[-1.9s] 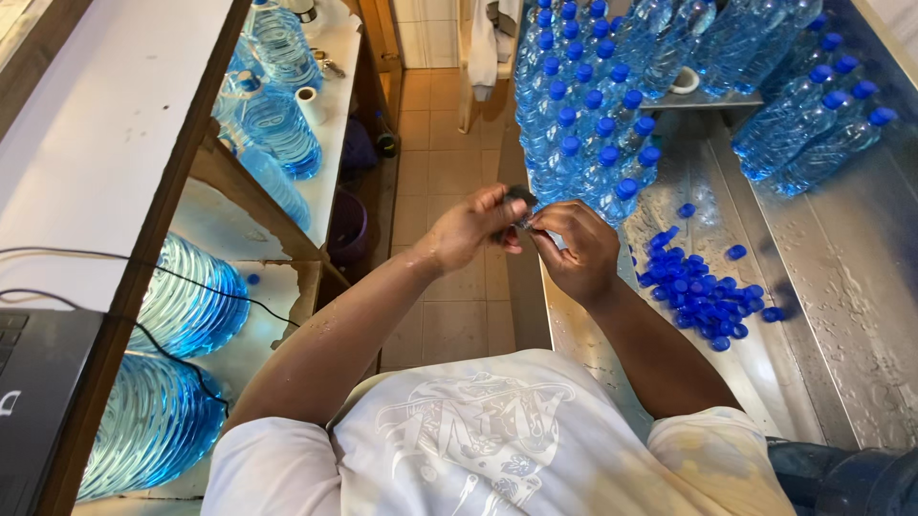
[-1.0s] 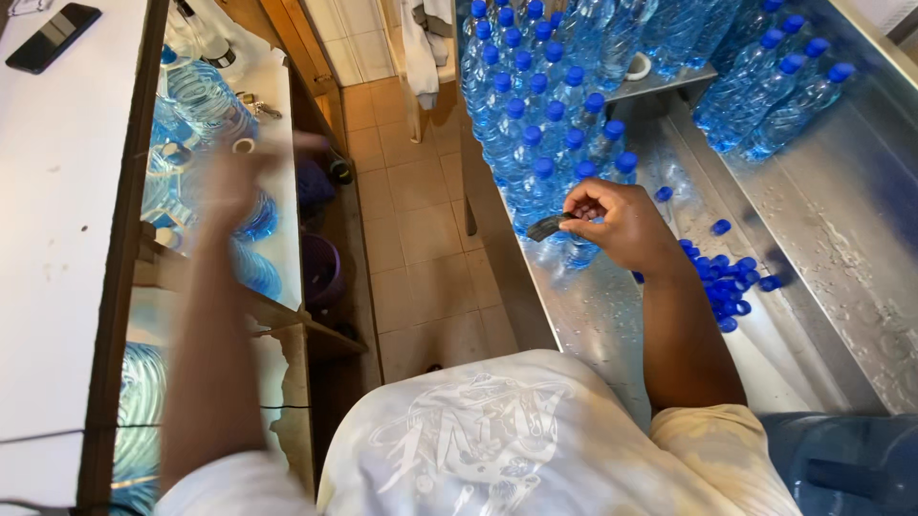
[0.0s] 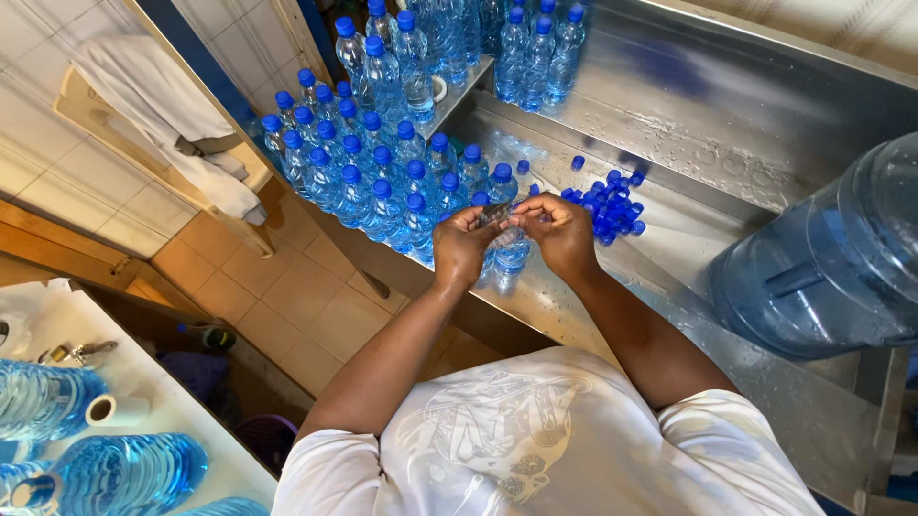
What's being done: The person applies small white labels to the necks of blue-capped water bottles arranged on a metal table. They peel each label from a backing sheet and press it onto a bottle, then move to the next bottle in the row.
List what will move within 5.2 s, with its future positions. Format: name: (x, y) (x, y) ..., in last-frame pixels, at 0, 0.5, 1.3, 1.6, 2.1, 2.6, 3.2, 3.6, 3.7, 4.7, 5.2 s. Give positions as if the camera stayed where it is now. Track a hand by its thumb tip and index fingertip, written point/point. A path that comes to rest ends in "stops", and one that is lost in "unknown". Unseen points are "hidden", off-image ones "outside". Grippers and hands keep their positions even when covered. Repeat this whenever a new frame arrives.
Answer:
stack of clear printed bottle-neck seals: (498, 219) (499, 192) (462, 182) (474, 188) (467, 184) (437, 179) (432, 174) (432, 177) (433, 180) (413, 188) (391, 183)
left hand: (512, 226)/(507, 211) (517, 201)/(513, 187) (473, 180)/(464, 172) (490, 187)/(482, 173) (476, 190)/(474, 174) (445, 177)/(440, 168) (440, 170)/(437, 162) (444, 179)/(437, 164) (446, 180)/(438, 165) (423, 193)/(415, 174) (400, 181)/(394, 171)
right hand: (510, 223)/(515, 215) (548, 205)/(534, 193) (525, 218)/(506, 209) (495, 203)/(500, 183) (481, 188)/(485, 177) (482, 201)/(474, 199) (473, 212)/(472, 195) (470, 221)/(464, 181) (461, 200)/(462, 163) (462, 217)/(452, 204) (443, 250)/(426, 230)

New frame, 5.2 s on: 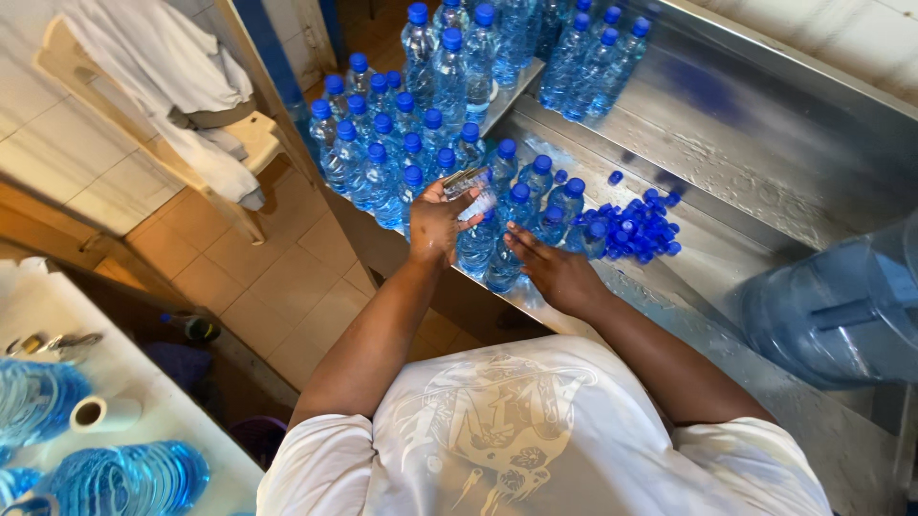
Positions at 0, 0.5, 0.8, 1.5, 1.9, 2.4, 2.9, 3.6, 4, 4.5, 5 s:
stack of clear printed bottle-neck seals: (468, 192) (499, 195) (520, 190) (481, 184) (464, 186) (472, 197) (459, 201) (441, 193) (451, 182) (510, 166) (504, 161)
left hand: (481, 191)/(469, 179) (512, 196)/(502, 182) (540, 195)/(529, 178) (497, 184)/(484, 170) (468, 183)/(464, 171) (481, 193)/(477, 186) (471, 205)/(468, 193) (448, 188)/(443, 180) (458, 181)/(452, 167) (526, 172)/(516, 155) (518, 158)/(500, 146)
right hand: (522, 269)/(508, 247) (545, 226)/(558, 196) (543, 192)/(546, 191) (534, 189)/(530, 183) (515, 175)/(513, 175) (485, 198)/(491, 186) (481, 213)/(482, 207) (473, 203)/(472, 191) (474, 247)/(479, 190) (537, 167)/(542, 156) (569, 164)/(564, 153)

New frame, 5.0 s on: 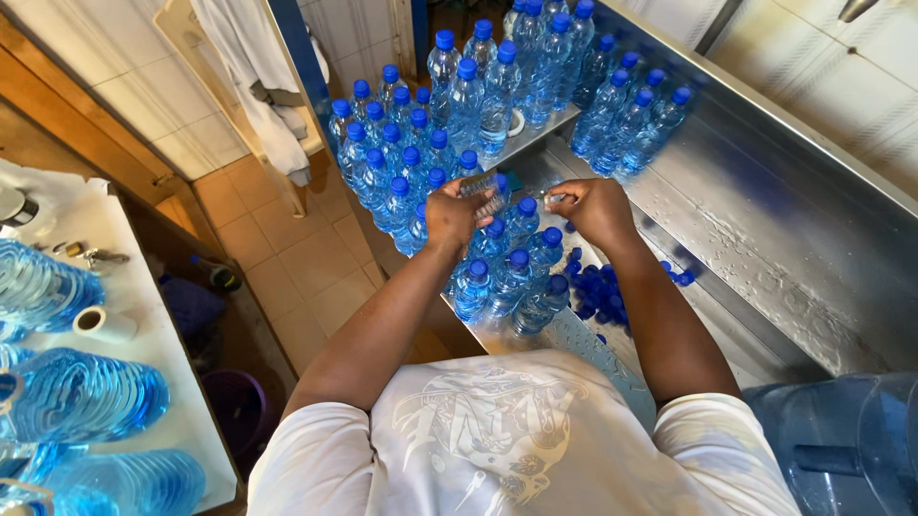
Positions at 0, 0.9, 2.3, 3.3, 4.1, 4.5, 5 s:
stack of clear printed bottle-neck seals: (482, 192) (509, 200) (520, 203) (522, 189) (492, 185) (491, 181) (490, 176)
left hand: (494, 193)/(483, 178) (524, 206)/(519, 193) (526, 203)/(522, 195) (533, 194)/(529, 181) (501, 187)/(493, 179) (499, 184)/(492, 173) (507, 181)/(494, 167)
right hand: (548, 212)/(547, 199) (525, 226)/(536, 194) (567, 241)/(547, 235) (565, 194)/(545, 195) (656, 66)/(667, 57) (650, 65)/(659, 52) (521, 174)/(521, 171)

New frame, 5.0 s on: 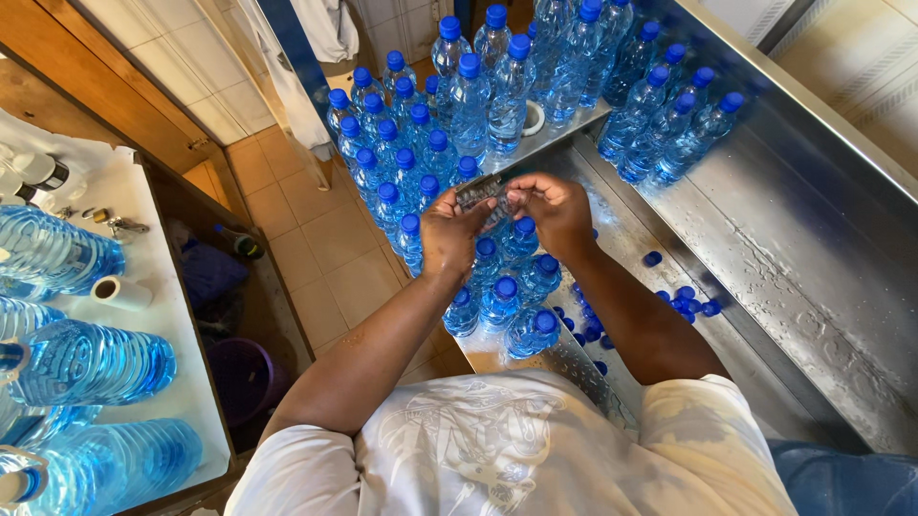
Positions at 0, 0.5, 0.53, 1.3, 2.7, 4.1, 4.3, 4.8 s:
stack of clear printed bottle-neck seals: (479, 196) (474, 191) (473, 192) (464, 192) (473, 194) (473, 201) (467, 201) (459, 197)
left hand: (497, 204)/(485, 186) (488, 199)/(476, 179) (487, 200)/(476, 179) (477, 195)/(468, 180) (487, 203)/(478, 187) (482, 203)/(479, 189) (479, 205)/(474, 190) (472, 200)/(465, 187)
right hand: (513, 197)/(514, 193) (534, 194)/(522, 178) (551, 173)/(540, 160) (657, 43)/(647, 17) (510, 208)/(509, 202) (664, 90)/(673, 64) (652, 83)/(677, 49) (576, 94)/(600, 51)

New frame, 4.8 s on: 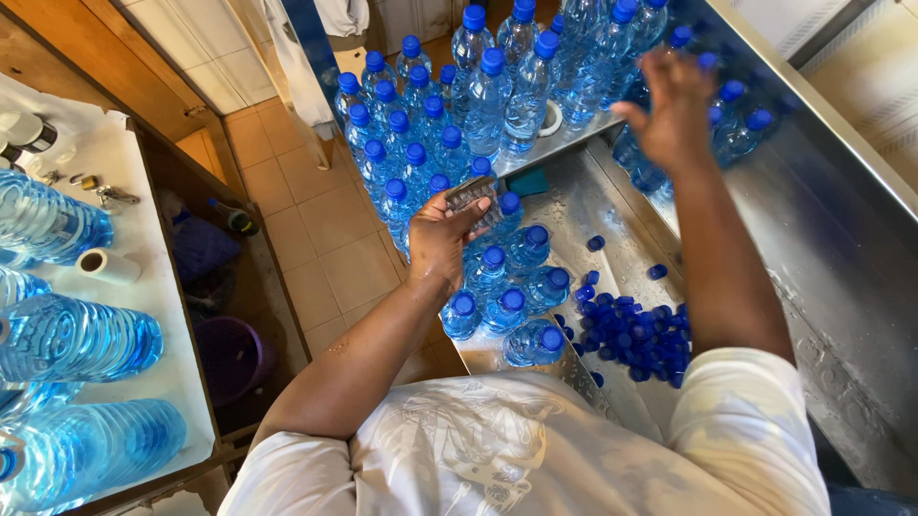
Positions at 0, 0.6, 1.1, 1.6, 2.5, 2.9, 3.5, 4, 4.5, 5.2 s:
stack of clear printed bottle-neck seals: (473, 202) (480, 202) (486, 203) (472, 200) (470, 196) (474, 196) (476, 205) (478, 218) (477, 217) (458, 216)
left hand: (487, 207)/(480, 193) (498, 210)/(489, 199) (503, 208)/(500, 197) (489, 201)/(486, 191) (482, 198)/(476, 189) (495, 200)/(485, 190) (495, 213)/(489, 197) (493, 221)/(489, 209) (495, 218)/(491, 207) (474, 218)/(471, 206)
right hand: (605, 102)/(635, 58) (505, 206)/(508, 193) (546, 209)/(534, 195) (722, 77)/(723, 61) (688, 79)/(730, 40) (493, 201)/(498, 183) (528, 217)/(513, 211) (716, 28)/(711, 24) unknown

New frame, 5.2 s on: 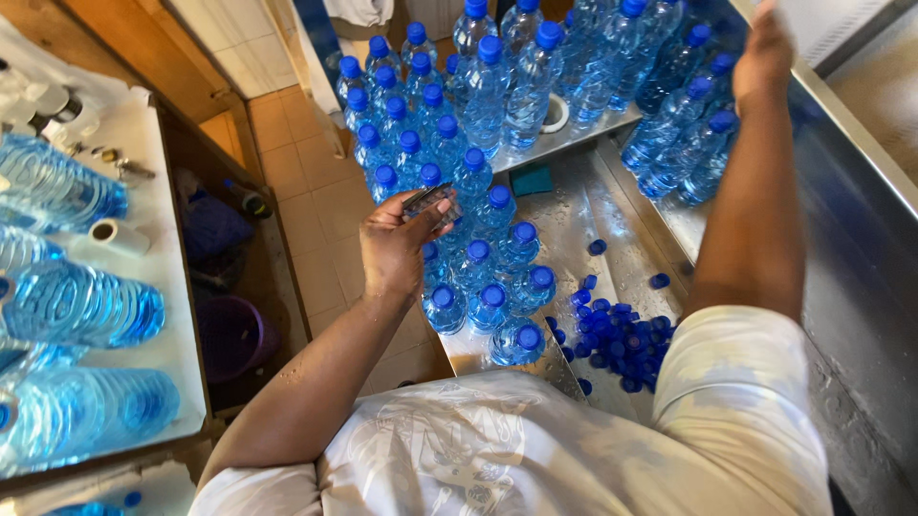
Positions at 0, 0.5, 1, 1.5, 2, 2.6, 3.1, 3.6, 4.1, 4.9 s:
stack of clear printed bottle-neck seals: (430, 206) (460, 209) (387, 185) (384, 138) (418, 116) (412, 141) (427, 151) (434, 125) (426, 130) (426, 105)
left hand: (446, 210)/(445, 197) (480, 223)/(477, 207) (388, 197)/(397, 187) (383, 148)/(399, 141) (411, 120)/(429, 123) (404, 151)/(421, 150) (417, 163)/(431, 159) (430, 131)/(446, 130) (424, 139)/(442, 137) (426, 114)/(439, 115)
right hand: outside (466, 230)/(488, 209) (400, 200)/(400, 194) (395, 226)/(400, 217) (379, 195)/(386, 178) (404, 157)/(412, 164) (414, 191)/(432, 181) (443, 193)/(456, 184) (421, 150)/(434, 145) (481, 167)/(488, 158)

